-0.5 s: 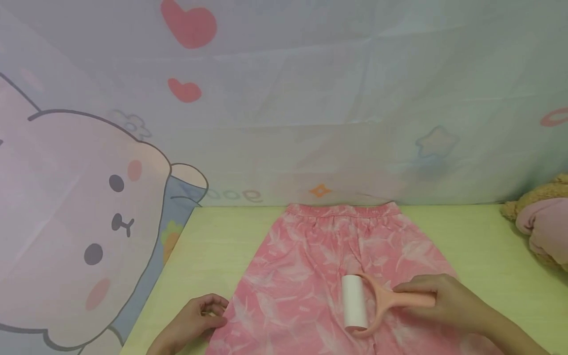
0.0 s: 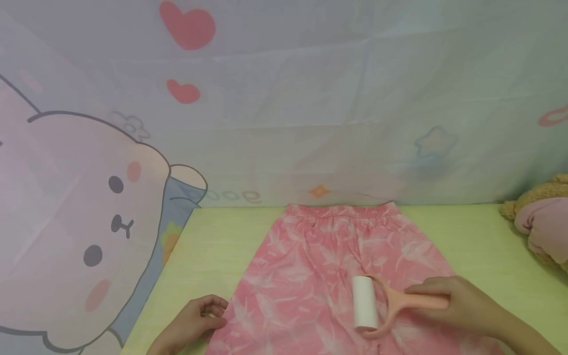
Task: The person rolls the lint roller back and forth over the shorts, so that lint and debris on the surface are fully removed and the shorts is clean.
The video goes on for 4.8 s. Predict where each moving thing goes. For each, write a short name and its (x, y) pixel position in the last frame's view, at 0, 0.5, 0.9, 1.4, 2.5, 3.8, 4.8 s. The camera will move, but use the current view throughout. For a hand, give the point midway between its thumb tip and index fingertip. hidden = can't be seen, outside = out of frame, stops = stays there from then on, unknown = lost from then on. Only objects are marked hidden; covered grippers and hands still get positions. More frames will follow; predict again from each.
peach-handled lint roller: (387, 303) (415, 305) (440, 306) (480, 310) (434, 306) (380, 302) (439, 217)
right hand: (401, 294) (430, 297) (455, 300) (497, 301) (449, 297) (394, 293) (448, 227)

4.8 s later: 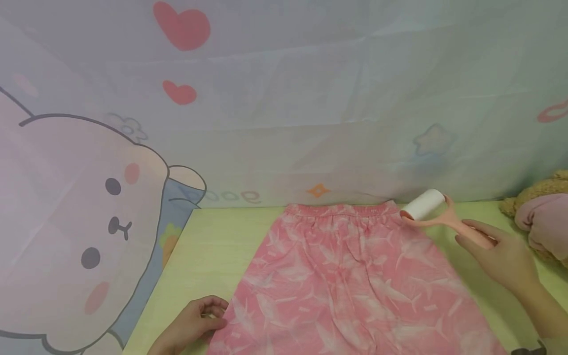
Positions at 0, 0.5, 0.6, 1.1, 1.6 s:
peach-handled lint roller: (439, 215) (450, 213) (451, 214) (451, 216) (452, 220)

